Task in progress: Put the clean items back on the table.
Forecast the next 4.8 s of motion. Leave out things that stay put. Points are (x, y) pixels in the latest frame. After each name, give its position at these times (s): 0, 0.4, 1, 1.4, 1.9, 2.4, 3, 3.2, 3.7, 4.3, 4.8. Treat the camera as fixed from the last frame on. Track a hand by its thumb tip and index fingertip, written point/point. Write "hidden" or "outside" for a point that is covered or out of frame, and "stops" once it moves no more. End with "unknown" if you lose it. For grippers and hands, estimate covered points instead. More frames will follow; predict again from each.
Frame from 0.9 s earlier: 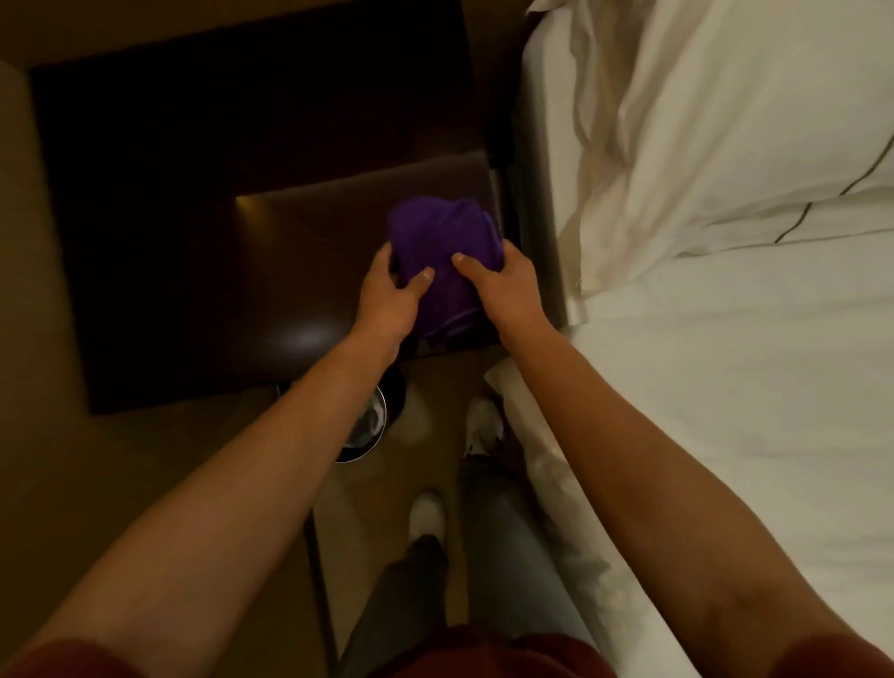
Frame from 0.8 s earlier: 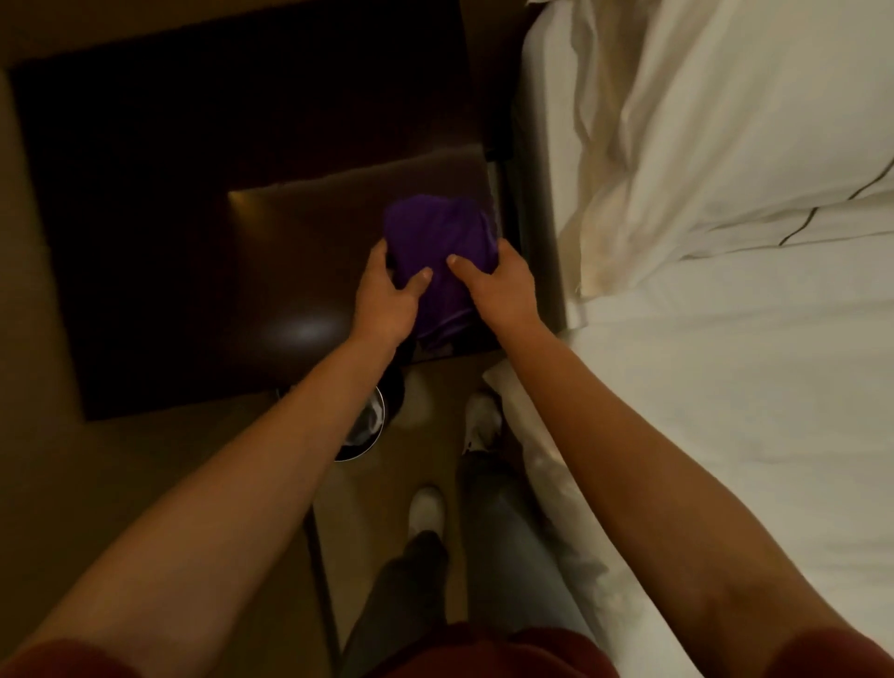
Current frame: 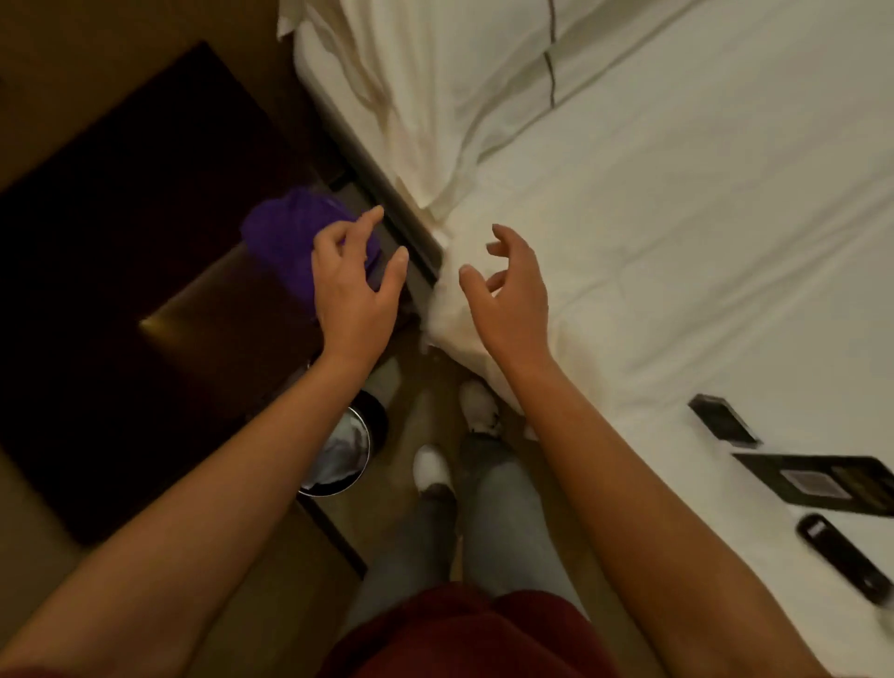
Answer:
black QR code sign: (817, 482) (817, 482) (817, 482) (839, 479) (780, 350) (517, 193) (37, 108) outside outside outside outside
small dark acrylic block: (724, 419) (754, 439) (785, 458) (802, 449) (665, 359) (393, 292) outside outside outside outside outside
left hand: (401, 252)/(375, 214) (680, 374)/(675, 346) (743, 435)/(743, 421) (760, 426)/(764, 412) (625, 345)/(623, 323) (382, 292)/(379, 260) outside outside outside outside outside
right hand: (464, 265)/(495, 226) (773, 401)/(798, 377) outside outside outside/(881, 359) (596, 174)/(584, 158) outside outside outside outside outside

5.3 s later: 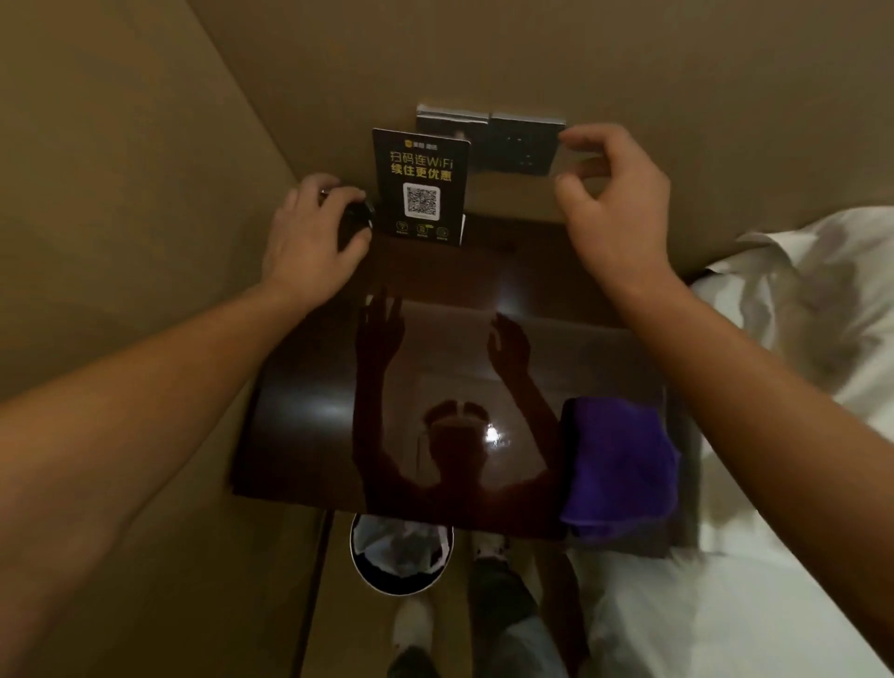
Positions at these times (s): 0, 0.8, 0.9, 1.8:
left hand: (365, 234)/(357, 196) outside outside outside
right hand: (568, 175)/(566, 136) outside outside outside

